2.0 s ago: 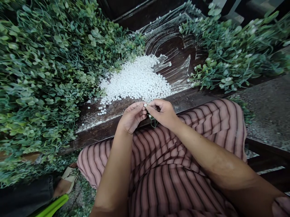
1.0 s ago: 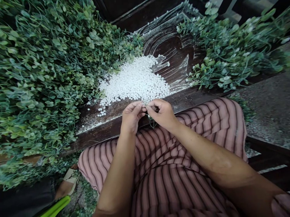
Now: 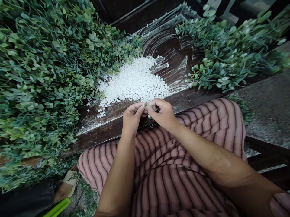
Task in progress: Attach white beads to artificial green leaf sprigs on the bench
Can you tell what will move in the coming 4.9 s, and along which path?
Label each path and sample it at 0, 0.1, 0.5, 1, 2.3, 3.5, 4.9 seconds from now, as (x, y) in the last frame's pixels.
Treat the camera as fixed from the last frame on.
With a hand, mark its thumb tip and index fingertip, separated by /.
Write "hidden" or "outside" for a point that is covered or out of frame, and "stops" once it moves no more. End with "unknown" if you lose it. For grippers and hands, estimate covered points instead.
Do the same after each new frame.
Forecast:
green leaf sprig with white beads: (151, 117) (151, 117) (152, 117) (151, 117) (151, 116) (153, 120) (157, 122)
left hand: (147, 106)/(146, 105) (146, 105)/(144, 104) (148, 107)/(146, 105) (148, 108)/(146, 106) (146, 104)/(143, 103) (144, 101)/(140, 98) (146, 104)/(144, 103)

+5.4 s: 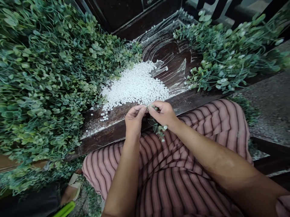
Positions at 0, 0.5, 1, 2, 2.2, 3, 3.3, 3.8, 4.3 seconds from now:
green leaf sprig with white beads: (158, 125) (158, 126) (159, 125) (160, 126) (160, 126) (162, 127) stops

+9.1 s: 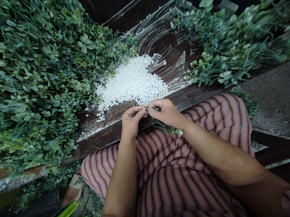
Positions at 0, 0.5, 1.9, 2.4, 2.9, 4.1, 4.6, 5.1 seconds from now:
left hand: (147, 110)/(143, 108) (148, 110)/(144, 108) (93, 119)/(95, 114) (60, 143)/(67, 140) (20, 141)/(24, 138) (46, 138)/(49, 139) (96, 137)/(93, 130) (96, 138)/(94, 133)

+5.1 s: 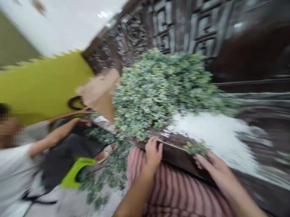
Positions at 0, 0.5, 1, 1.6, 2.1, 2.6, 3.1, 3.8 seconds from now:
small green leaf sprig: (196, 148) (198, 150) (194, 154) (213, 171) (200, 170) (193, 166) stops
left hand: (163, 145)/(162, 140) (189, 150)/(185, 147) (191, 153)/(190, 152) (171, 141)/(173, 137) (171, 136)/(173, 137) (185, 140)/(181, 141) (197, 157)/(191, 156) (196, 157)/(193, 155)
right hand: (198, 156)/(199, 158) (198, 157)/(200, 161) (192, 159)/(190, 154) (216, 154)/(216, 164) (201, 159)/(199, 166) (194, 157)/(195, 165) (197, 160)/(200, 170) (201, 165)/(203, 174)

